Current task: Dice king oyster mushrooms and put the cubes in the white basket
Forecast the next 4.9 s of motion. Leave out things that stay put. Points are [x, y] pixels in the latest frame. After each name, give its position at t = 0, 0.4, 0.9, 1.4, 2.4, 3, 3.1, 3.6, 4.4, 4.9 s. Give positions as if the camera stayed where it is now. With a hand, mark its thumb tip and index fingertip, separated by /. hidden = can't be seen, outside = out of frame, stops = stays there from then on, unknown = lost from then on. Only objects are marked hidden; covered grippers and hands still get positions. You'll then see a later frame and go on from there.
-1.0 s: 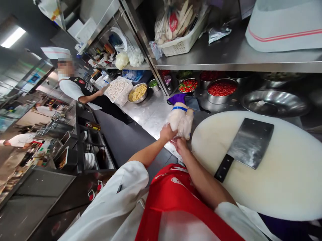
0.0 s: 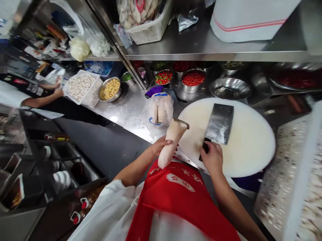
steel cleaver with black handle: [219, 126] [230, 131] [232, 144] [220, 138] [208, 131] [207, 129] [207, 129] [207, 129] [206, 131] [202, 126]
king oyster mushroom: [172, 142] [209, 130] [191, 136] [200, 136] [195, 137] stops
left hand: [181, 139]/[180, 137] [202, 137]/[209, 122] [185, 146]/[190, 136] [197, 147]/[201, 137] [193, 132]/[192, 130] stops
right hand: [199, 146]/[201, 142] [222, 162]/[230, 150] [227, 174]/[232, 170] [232, 173]/[225, 168] [231, 174]/[223, 165] [232, 172]/[221, 165] [232, 173]/[222, 165] [236, 176]/[226, 167] [232, 173]/[222, 164] [224, 159]/[215, 157]

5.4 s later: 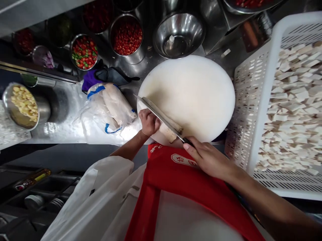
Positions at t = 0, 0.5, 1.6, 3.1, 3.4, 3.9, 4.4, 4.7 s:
steel cleaver with black handle: [158, 116] [161, 113] [164, 111] [154, 107] [154, 113] [165, 120] [161, 116] [174, 110]
left hand: [158, 119]/[155, 115] [155, 113]/[149, 108] [150, 112]/[148, 109] [153, 113]/[151, 108] [154, 112]/[151, 107] [153, 111]/[150, 107] [150, 111]/[148, 108] [150, 111]/[148, 106]
right hand: [185, 144]/[183, 141] [189, 143]/[187, 140] [192, 150]/[190, 142] [171, 135]/[176, 134] [175, 144]/[179, 141] [190, 153]/[191, 149] [182, 141]/[180, 134] [195, 139]/[194, 131]

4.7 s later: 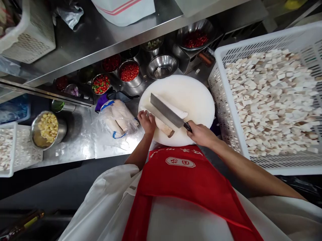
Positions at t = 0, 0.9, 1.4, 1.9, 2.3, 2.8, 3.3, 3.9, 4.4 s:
steel cleaver with black handle: [167, 111] [161, 121] [160, 123] [160, 123] [158, 122] [163, 111] [170, 107] [162, 107] [159, 106]
king oyster mushroom: [158, 122] [159, 125] [159, 125] [159, 124] [157, 124] [157, 112] [160, 108] [159, 108] [158, 111]
left hand: [149, 115]/[147, 111] [147, 116]/[148, 115] [146, 116]/[148, 116] [149, 115]/[149, 117] [150, 115]/[150, 117] [157, 113]/[158, 112] [166, 112]/[167, 113] [164, 111]/[166, 114] [160, 112]/[161, 114]
right hand: [188, 131]/[187, 126] [191, 150]/[186, 144] [191, 152]/[185, 146] [193, 152]/[187, 148] [189, 148]/[185, 145] [184, 137]/[183, 133] [189, 131]/[190, 130] [181, 127]/[182, 124] [183, 129]/[181, 123]

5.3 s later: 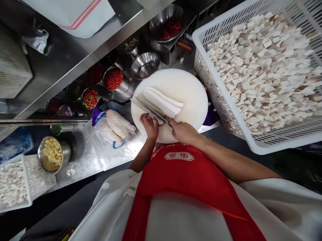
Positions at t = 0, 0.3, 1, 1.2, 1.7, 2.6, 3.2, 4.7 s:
steel cleaver with black handle: [151, 109] [160, 110] [183, 92] [197, 100] [200, 106] [193, 106] [181, 110] [139, 111]
king oyster mushroom: [151, 114] [147, 114] [151, 110] [153, 106] [154, 106] [151, 120] stops
left hand: [154, 118]/[149, 114] [150, 115]/[142, 111] [153, 107]/[148, 104] [161, 121]/[166, 110] [159, 119]/[168, 103] [156, 132]/[166, 124] [161, 133]/[170, 127] [143, 115]/[144, 114]
right hand: [175, 130]/[171, 123] [182, 130]/[180, 128] [199, 131]/[199, 123] [205, 136]/[207, 130] [208, 140]/[208, 134] [206, 142]/[206, 134] [199, 141]/[197, 132] [156, 123]/[156, 120]

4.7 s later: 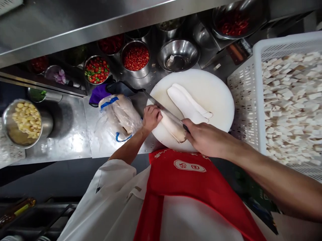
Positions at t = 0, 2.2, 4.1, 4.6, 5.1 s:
steel cleaver with black handle: [166, 112] [200, 130] hidden [183, 127] [168, 120]
left hand: [160, 113]/[160, 112] [161, 121]/[160, 118] [175, 138]/[173, 130] [164, 129]/[162, 127] [166, 125]/[164, 123]
right hand: [187, 134]/[183, 128] [227, 170]/[217, 156] unknown

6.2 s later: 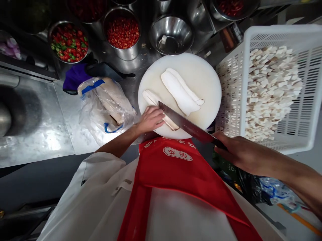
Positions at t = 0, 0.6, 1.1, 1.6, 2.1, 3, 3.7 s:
steel cleaver with black handle: [185, 124] [214, 135] [237, 144] [230, 125] [219, 102] [196, 71] [187, 65]
stack of long mushroom slices: [181, 91] [181, 91] [181, 91] [177, 97] [180, 88] stops
left hand: [164, 122]/[165, 117] [165, 125]/[166, 118] [173, 119]/[179, 111] [176, 103]/[181, 100] [175, 97]/[186, 87] [169, 80]/[171, 74] [170, 79]/[170, 75]

